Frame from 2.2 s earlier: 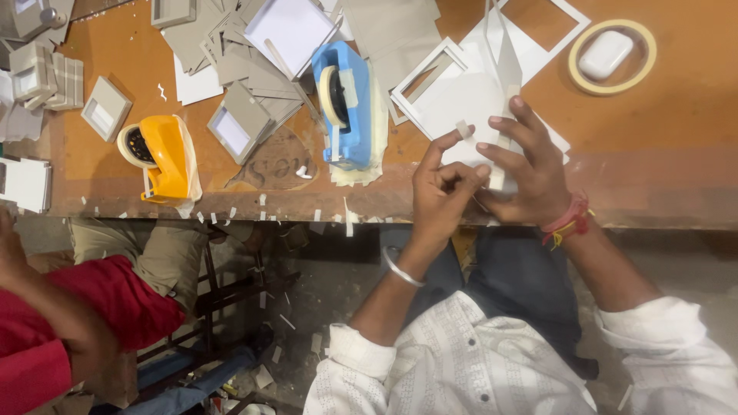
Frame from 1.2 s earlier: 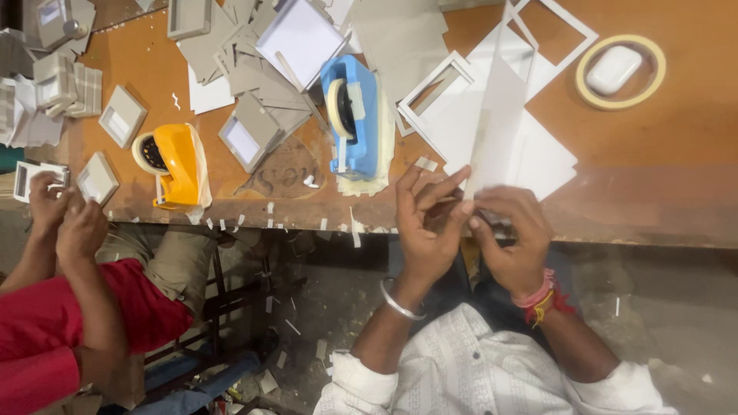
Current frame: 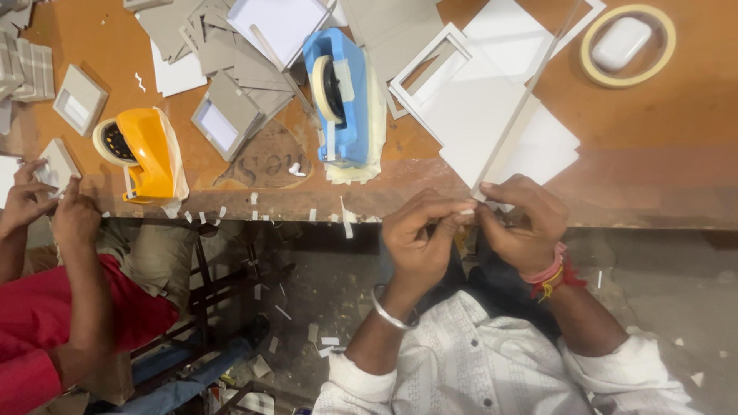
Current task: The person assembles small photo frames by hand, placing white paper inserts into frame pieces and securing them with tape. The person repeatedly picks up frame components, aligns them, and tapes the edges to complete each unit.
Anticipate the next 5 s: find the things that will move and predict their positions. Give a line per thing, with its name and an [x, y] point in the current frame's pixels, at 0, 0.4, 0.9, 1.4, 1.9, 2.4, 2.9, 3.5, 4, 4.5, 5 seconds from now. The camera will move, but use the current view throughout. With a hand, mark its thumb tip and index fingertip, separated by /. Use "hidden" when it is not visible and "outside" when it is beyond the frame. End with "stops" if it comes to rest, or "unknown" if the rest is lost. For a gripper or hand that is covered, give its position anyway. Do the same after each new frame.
grey and white cardboard photo frame: [515, 119] [515, 117] [516, 117] [520, 112] [515, 115] [495, 119] [491, 223] [495, 156] stops
left hand: [467, 205]/[466, 195] [478, 209]/[455, 158] [477, 196]/[457, 156] [471, 194]/[449, 156] [483, 179]/[464, 144] [477, 182]/[463, 155] [455, 214]/[452, 202] [466, 179]/[451, 152] [444, 199]/[432, 166] [441, 197]/[422, 163] [399, 196]/[379, 176]
right hand: [480, 200]/[487, 183] [480, 200]/[485, 183] [479, 196]/[489, 180] [485, 208]/[486, 182] [481, 198]/[499, 161] [474, 202]/[499, 169] [508, 188]/[509, 164] [490, 208]/[498, 191] [489, 202]/[493, 190] [490, 202]/[481, 187] [489, 206]/[480, 191]

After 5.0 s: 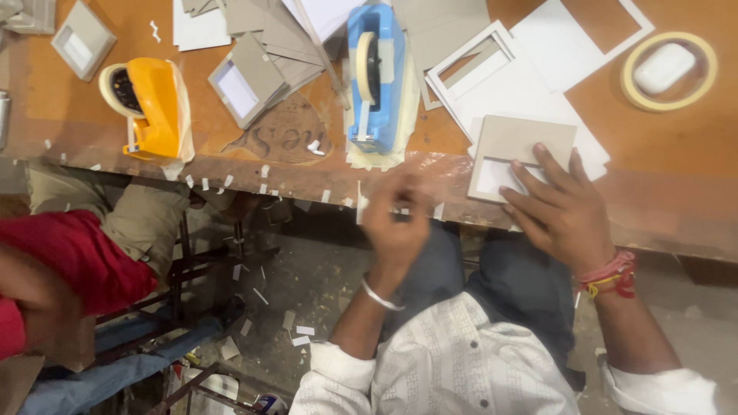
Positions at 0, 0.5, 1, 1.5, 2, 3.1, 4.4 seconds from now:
grey and white cardboard photo frame: [522, 161] [523, 162] [525, 163] [518, 165] [505, 182] [498, 225] [487, 151]
small strip of masking tape: hidden [358, 112] [332, 89] [407, 183] [426, 208] [433, 276] hidden
left hand: [425, 185]/[410, 161] [363, 134]/[360, 141] [367, 122]/[331, 94] [436, 207]/[404, 180] [462, 224]/[427, 205] [476, 278]/[429, 257] [467, 189]/[461, 154]
right hand: [510, 208]/[505, 192] [512, 207]/[506, 193] [512, 206]/[508, 190] [509, 210]/[503, 196] [503, 229]/[494, 212] [510, 271]/[509, 254] [484, 198]/[483, 141]

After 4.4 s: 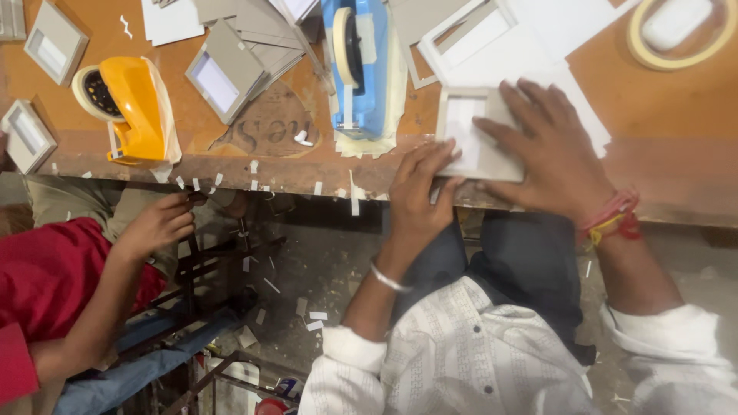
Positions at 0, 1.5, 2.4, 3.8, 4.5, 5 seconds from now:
grey and white cardboard photo frame: [481, 134] [469, 169] [479, 198] [471, 149] [497, 133] [493, 139]
left hand: [462, 176]/[453, 140] [468, 215]/[470, 225] [442, 212]/[439, 196] [465, 199]/[468, 184] [468, 202]/[467, 179] [458, 194]/[459, 182]
right hand: [481, 184]/[477, 123] [485, 214]/[478, 178] [502, 262]/[498, 221] [490, 211]/[486, 196] [480, 195]/[484, 186] [501, 195]/[494, 185]

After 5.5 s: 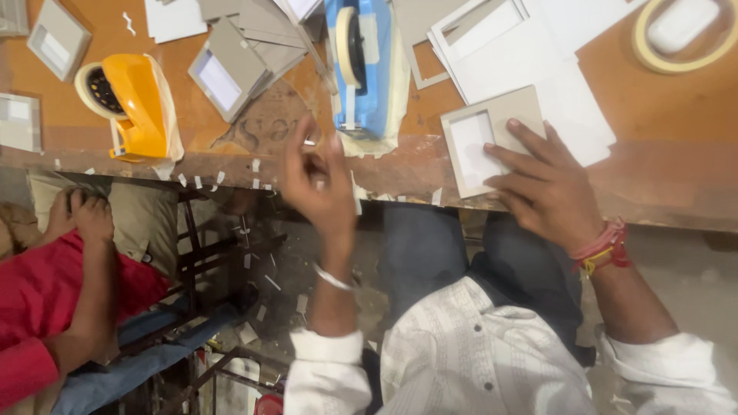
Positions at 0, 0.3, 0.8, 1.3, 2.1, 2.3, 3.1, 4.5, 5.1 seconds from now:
grey and white cardboard photo frame: [495, 141] [495, 141] [496, 146] [472, 161] [470, 167] [469, 178] [486, 162] [491, 173] [493, 172]
small strip of masking tape: hidden [340, 105] [294, 80] [389, 198] [410, 208] [420, 252] [361, 188] [419, 200] [418, 201]
left hand: [334, 147]/[312, 131] [343, 131]/[343, 145] [351, 112]/[299, 82] [428, 215]/[385, 195] [447, 215]/[408, 201] [451, 228]/[426, 224] [421, 212]/[368, 188] [445, 213]/[418, 198] [441, 210]/[416, 197]
right hand: [500, 196]/[494, 187] [499, 197]/[494, 187] [497, 197]/[492, 188] [481, 210]/[474, 204] [470, 215]/[467, 208] [475, 229]/[476, 220] [522, 214]/[491, 205] [488, 226]/[498, 211] [489, 225]/[503, 215]

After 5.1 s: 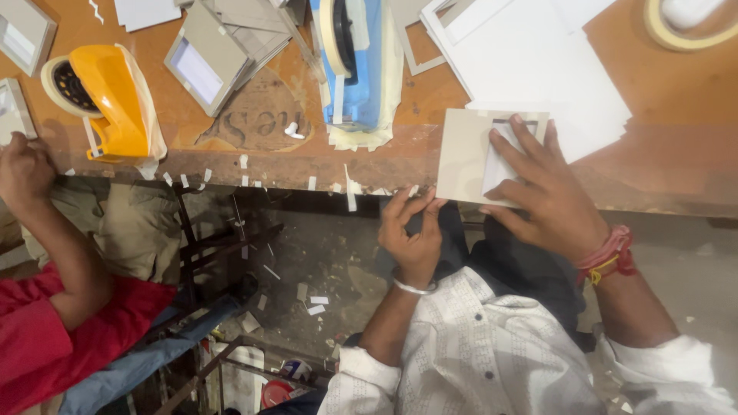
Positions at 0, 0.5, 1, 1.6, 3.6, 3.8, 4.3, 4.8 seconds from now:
grey and white cardboard photo frame: [491, 158] [487, 163] [487, 163] [466, 204] hidden hidden hidden hidden
white cardboard frame blank with window: [524, 63] [524, 63] [524, 63] [524, 63] [524, 63] [529, 48] [533, 58] [540, 77]
left hand: [438, 199]/[411, 186] [454, 217]/[457, 220] [466, 207]/[464, 208] [434, 202]/[422, 195] [453, 90]/[447, 90] [457, 91]/[449, 92] [512, 137]/[502, 106] [544, 189]/[541, 143]
right hand: [488, 213]/[502, 202] [487, 213]/[496, 204] [493, 215]/[501, 206] [500, 242]/[512, 239] outside [513, 125]/[540, 38] [522, 164]/[557, 87] [629, 157]/[648, 134]

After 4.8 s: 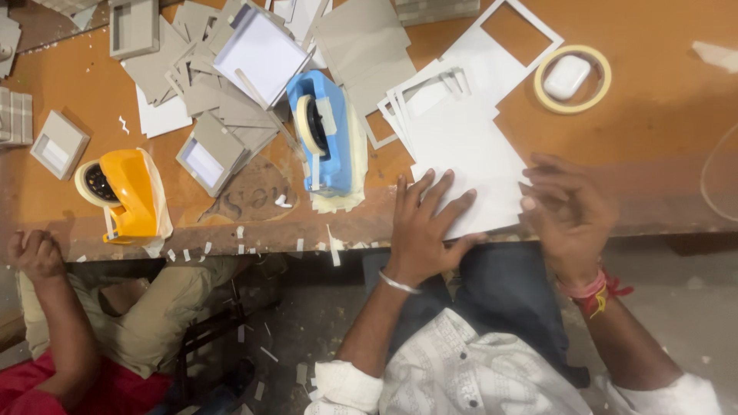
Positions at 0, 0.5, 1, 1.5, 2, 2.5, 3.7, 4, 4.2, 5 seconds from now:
white cardboard frame blank with window: [459, 152] [467, 155] [442, 180] [472, 151] [454, 152] [449, 157] [446, 157] [450, 152] [447, 148] [445, 157]
small strip of masking tape: hidden hidden hidden hidden hidden hidden [273, 183] [287, 182] [302, 203] [404, 220]
left hand: [481, 235]/[470, 199] [488, 263]/[465, 218] [434, 236]/[424, 212] [468, 251]/[464, 228] [441, 233]/[443, 228] [438, 237]/[435, 230] [306, 200]/[283, 185] [321, 193]/[291, 178] [343, 218]/[309, 205] [438, 236]/[404, 219]
right hand: [524, 200]/[533, 183] [485, 208]/[498, 159] [489, 220]/[494, 182] [496, 211]/[508, 166] [446, 243]/[451, 190] [446, 235]/[437, 201] [444, 235]/[433, 200] [445, 234]/[436, 199] [444, 231]/[436, 196] [437, 231]/[434, 198]

